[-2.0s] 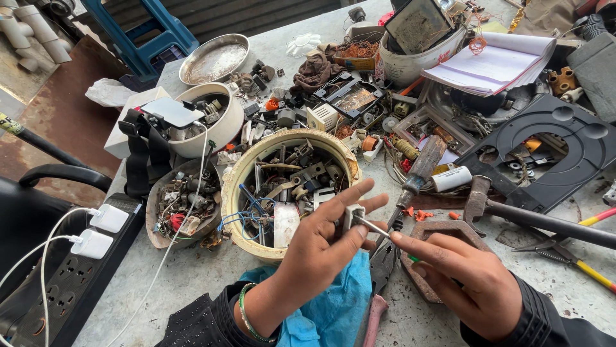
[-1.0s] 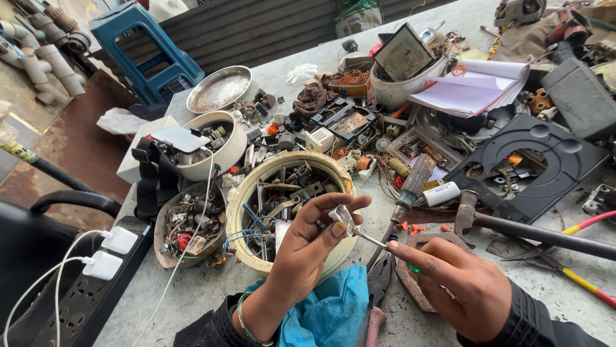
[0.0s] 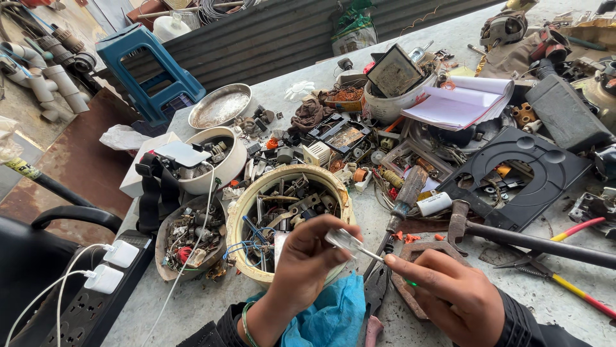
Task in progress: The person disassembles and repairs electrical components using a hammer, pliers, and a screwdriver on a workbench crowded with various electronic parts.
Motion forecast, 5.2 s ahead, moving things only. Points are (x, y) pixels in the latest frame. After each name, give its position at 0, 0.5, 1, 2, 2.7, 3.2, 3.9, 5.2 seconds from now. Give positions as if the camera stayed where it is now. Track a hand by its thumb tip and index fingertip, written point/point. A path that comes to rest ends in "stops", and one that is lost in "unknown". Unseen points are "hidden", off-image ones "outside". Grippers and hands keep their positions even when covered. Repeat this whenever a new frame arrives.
small white switch part with metal contacts: (342, 241) (356, 247) (359, 240) (337, 242) (348, 243) (351, 246) (325, 234) (354, 266)
green-handled screwdriver: (398, 271) (398, 272) (406, 266) (386, 265) (400, 267) (399, 266) (394, 262) (396, 281)
left hand: (346, 257)/(347, 227) (364, 262)/(361, 226) (365, 255)/(366, 222) (350, 256)/(354, 235) (352, 263)/(363, 231) (341, 249)/(359, 231) (333, 245)/(321, 220) (372, 287)/(372, 242)
right hand: (419, 293)/(390, 256) (419, 292)/(391, 258) (424, 290)/(395, 249) (406, 290)/(380, 257) (426, 290)/(389, 259) (419, 288)/(385, 259) (420, 283)/(387, 255) (412, 306)/(387, 273)

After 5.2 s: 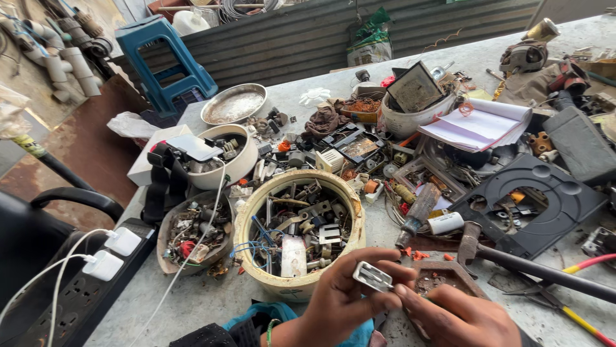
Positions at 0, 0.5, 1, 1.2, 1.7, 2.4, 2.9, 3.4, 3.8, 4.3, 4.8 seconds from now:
small white switch part with metal contacts: (372, 278) (365, 268) (365, 275) (364, 277) (357, 264) (356, 269) (376, 271) (373, 259) (356, 242) (361, 262) (396, 255)
green-handled screwdriver: (409, 297) (416, 292) (420, 298) (421, 299) (397, 292) (395, 296) (405, 280) (406, 274) (409, 273) (409, 285) (427, 279)
blue cloth: (313, 326) (313, 326) (313, 326) (313, 326) (313, 326) (313, 326) (349, 315) (372, 290) (345, 274) (371, 292) (372, 301)
left hand: (390, 301)/(393, 256) (381, 286)/(380, 270) (380, 290)/(381, 269) (377, 290)/(376, 269) (367, 276)/(368, 256) (365, 288)/(344, 214) (344, 315)/(340, 304) (355, 272)/(348, 229) (322, 245)/(326, 235) (363, 269)/(362, 244) (349, 252)/(366, 230)
right hand: (422, 324)/(401, 288) (428, 315)/(405, 277) (430, 322)/(408, 283) (428, 321)/(405, 285) (418, 308)/(385, 282) (413, 306)/(380, 281) (425, 293)/(391, 263) (423, 289)/(393, 258) (419, 292)/(395, 255) (413, 304)/(394, 264) (429, 294)/(418, 252)

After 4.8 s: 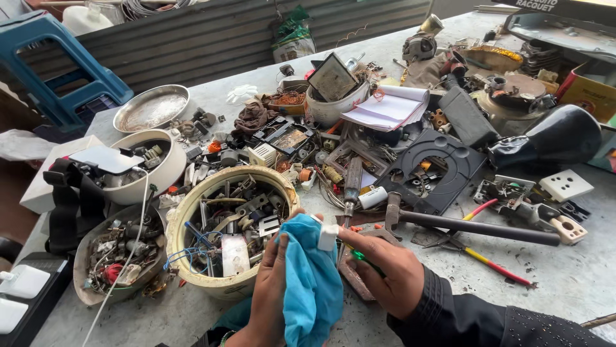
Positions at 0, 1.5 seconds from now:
small white switch part with metal contacts: (328, 237) (291, 253)
green-handled screwdriver: (354, 253) (327, 266)
left hand: (284, 243)/(299, 219) (307, 259)/(304, 241)
right hand: (359, 266)/(344, 230) (341, 286)/(332, 257)

